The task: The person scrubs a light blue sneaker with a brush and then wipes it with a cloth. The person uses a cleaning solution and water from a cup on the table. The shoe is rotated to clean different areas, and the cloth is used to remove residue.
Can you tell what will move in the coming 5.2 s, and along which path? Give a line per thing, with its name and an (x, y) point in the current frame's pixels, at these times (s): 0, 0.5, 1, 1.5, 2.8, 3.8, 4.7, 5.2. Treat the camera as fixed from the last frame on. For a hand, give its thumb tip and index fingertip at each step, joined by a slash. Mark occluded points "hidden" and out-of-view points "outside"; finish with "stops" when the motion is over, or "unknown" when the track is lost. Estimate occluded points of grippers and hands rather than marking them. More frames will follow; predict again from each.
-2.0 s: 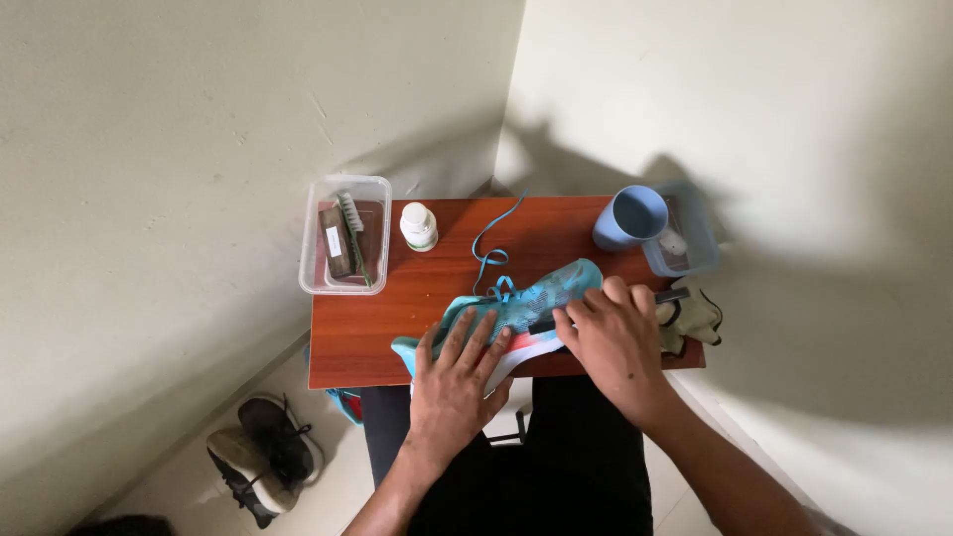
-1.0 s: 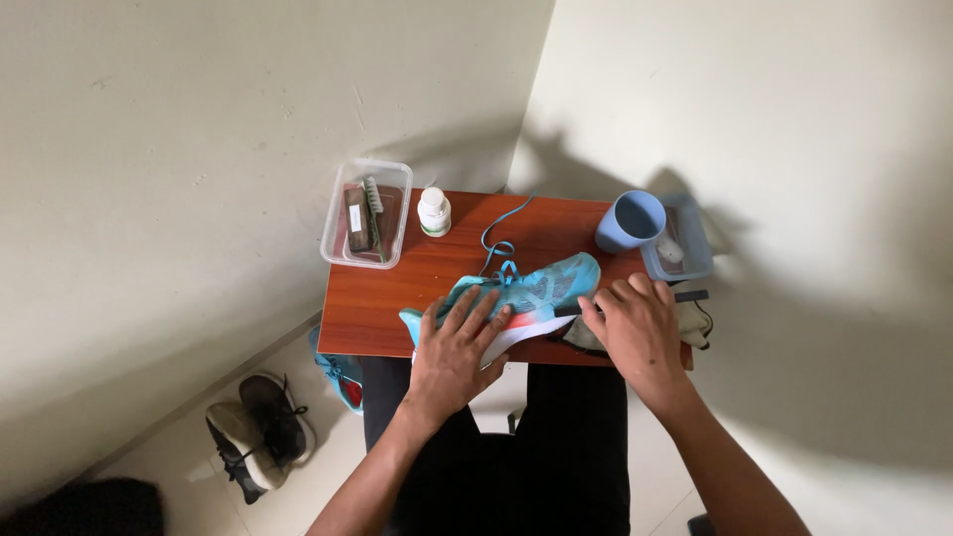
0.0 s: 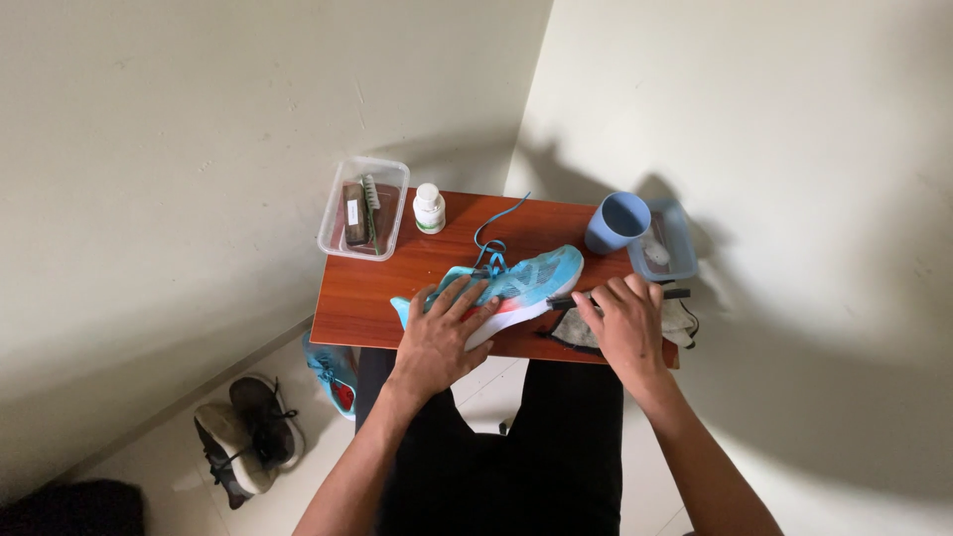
thin black brush: (619, 298) (611, 301) (606, 306) (599, 308) (606, 301) (606, 296) (612, 274) (605, 279)
right hand: (573, 296)/(600, 311) (564, 300)/(590, 312) (558, 308)/(587, 320) (550, 312)/(578, 321) (559, 300)/(587, 313) (553, 297)/(585, 311) (561, 269)/(591, 287) (559, 273)/(582, 295)

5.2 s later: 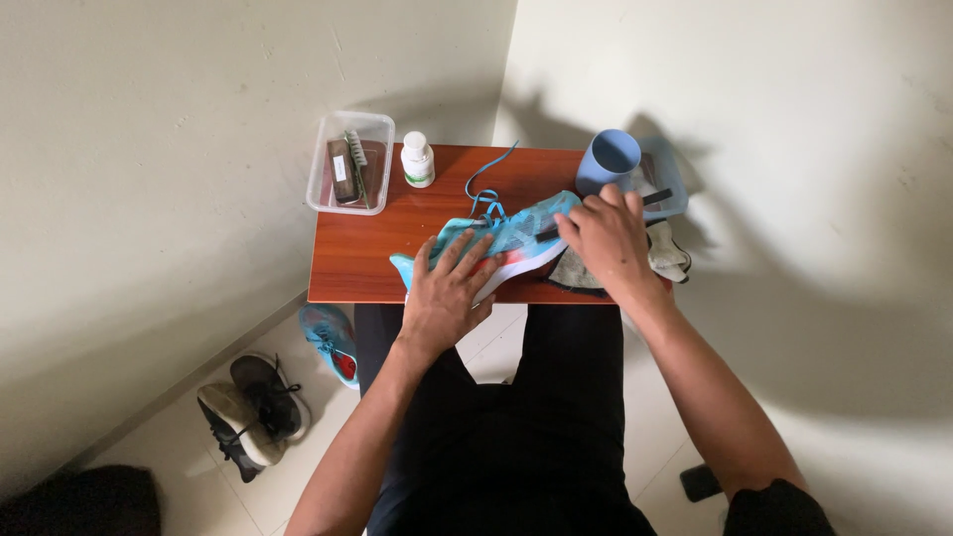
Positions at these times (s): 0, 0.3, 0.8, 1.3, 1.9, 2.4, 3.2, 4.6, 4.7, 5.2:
thin black brush: (603, 216) (597, 227) (598, 239) (613, 229) (608, 233) (596, 239) (609, 235) (598, 214) (621, 206) (621, 209)
right hand: (556, 214)/(581, 235) (547, 235)/(578, 246) (549, 244)/(580, 253) (568, 231)/(597, 245) (564, 235)/(591, 251) (549, 244)/(580, 256) (565, 231)/(588, 247) (551, 211)/(576, 234) (577, 198)/(599, 220) (580, 199)/(600, 222)

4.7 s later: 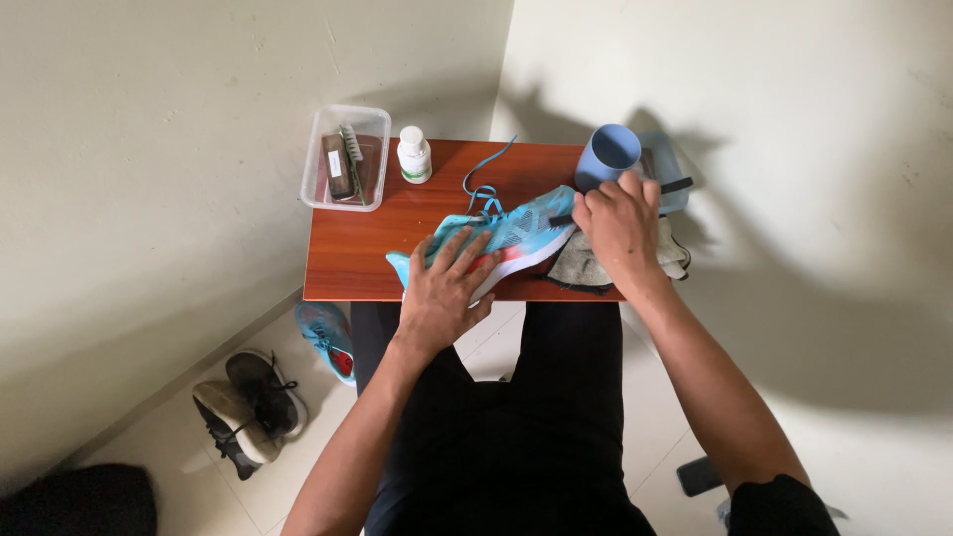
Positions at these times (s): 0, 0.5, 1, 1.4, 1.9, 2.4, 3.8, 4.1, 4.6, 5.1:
thin black brush: (621, 203) (621, 206) (624, 220) (622, 223) (616, 223) (594, 236) (603, 230) (594, 235) (593, 232) (611, 224)
right hand: (576, 194)/(598, 216) (579, 195)/(600, 219) (585, 209)/(605, 234) (592, 210)/(606, 234) (584, 210)/(596, 235) (559, 230)/(573, 253) (577, 218)/(584, 245) (565, 225)/(579, 251) (562, 221)/(579, 245) (586, 207)/(596, 233)

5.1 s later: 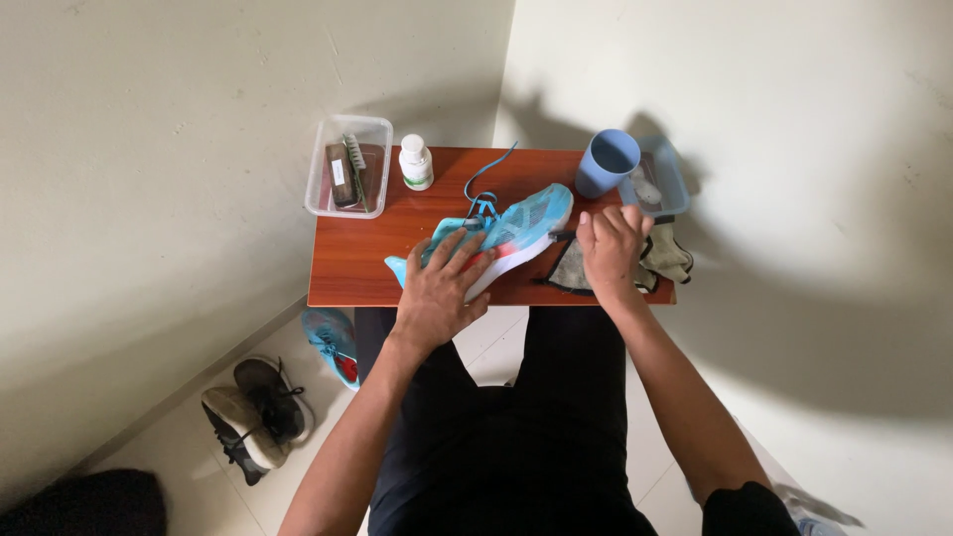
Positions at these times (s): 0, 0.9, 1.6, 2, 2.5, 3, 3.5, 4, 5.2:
thin black brush: (612, 228) (621, 226) (583, 224) (575, 219) (572, 220) (587, 229) (597, 236) (604, 231) (596, 235)
right hand: (586, 212)/(597, 237) (590, 212)/(602, 236) (541, 218)/(561, 240) (533, 214)/(551, 234) (530, 216)/(548, 234) (546, 223)/(563, 243) (566, 224)/(577, 248) (572, 215)/(583, 240) (563, 223)/(579, 250)

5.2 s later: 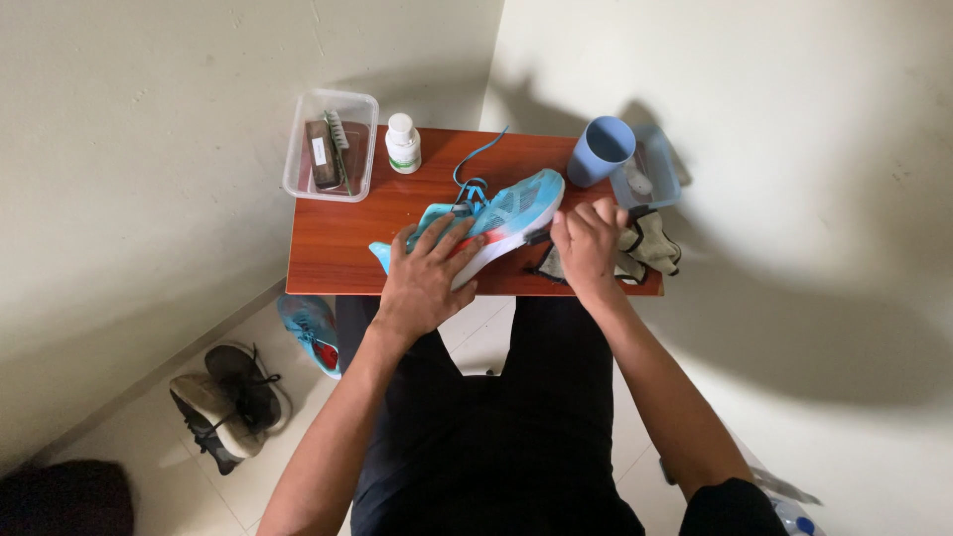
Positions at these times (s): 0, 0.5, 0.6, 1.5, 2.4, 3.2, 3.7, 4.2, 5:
thin black brush: (588, 225) (574, 228) (588, 221) (607, 212) (594, 215) (589, 218) (610, 204) (632, 190) (631, 194)
left hand: (475, 283)/(484, 239) (475, 283)/(485, 238) (476, 283)/(483, 239) (483, 291)/(496, 253) (486, 292)/(505, 248) (471, 292)/(494, 255) (475, 293)/(496, 258) (474, 287)/(495, 251) (477, 285)/(496, 250)
right hand: (555, 212)/(571, 240) (540, 221)/(557, 243) (549, 214)/(566, 237) (565, 202)/(583, 226) (556, 206)/(572, 229) (548, 210)/(566, 232) (571, 196)/(588, 222) (596, 180)/(612, 204) (592, 185)/(607, 211)

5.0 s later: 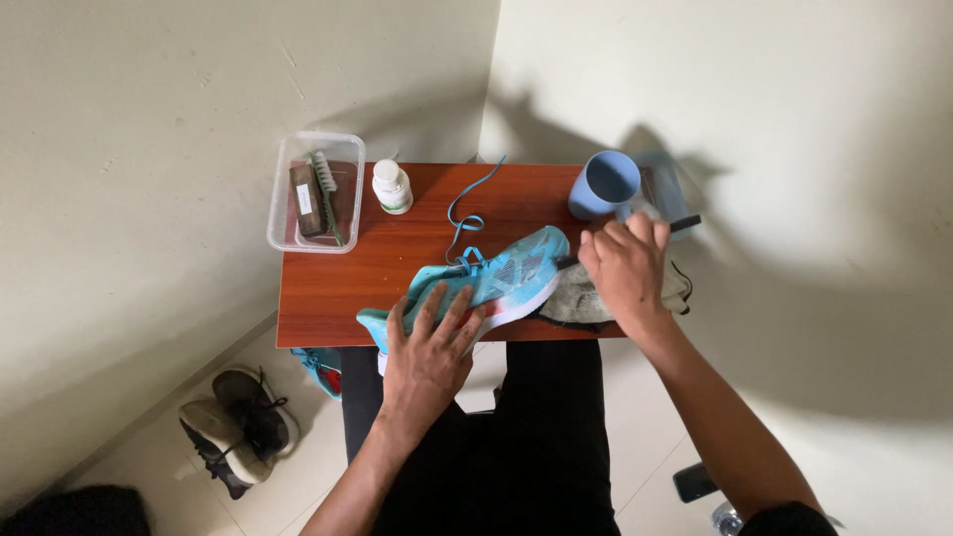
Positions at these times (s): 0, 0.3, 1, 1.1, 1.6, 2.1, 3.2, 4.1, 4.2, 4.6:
thin black brush: (628, 241) (639, 236) (634, 238) (631, 243) (619, 253) (636, 236) (617, 239) (594, 258) (613, 244) (606, 241)
right hand: (586, 232)/(603, 257) (599, 224)/(615, 252) (593, 225)/(610, 254) (592, 230)/(609, 258) (577, 245)/(598, 270) (595, 225)/(613, 255) (588, 223)/(600, 257) (570, 252)/(583, 276) (593, 227)/(602, 259) (585, 228)/(596, 259)

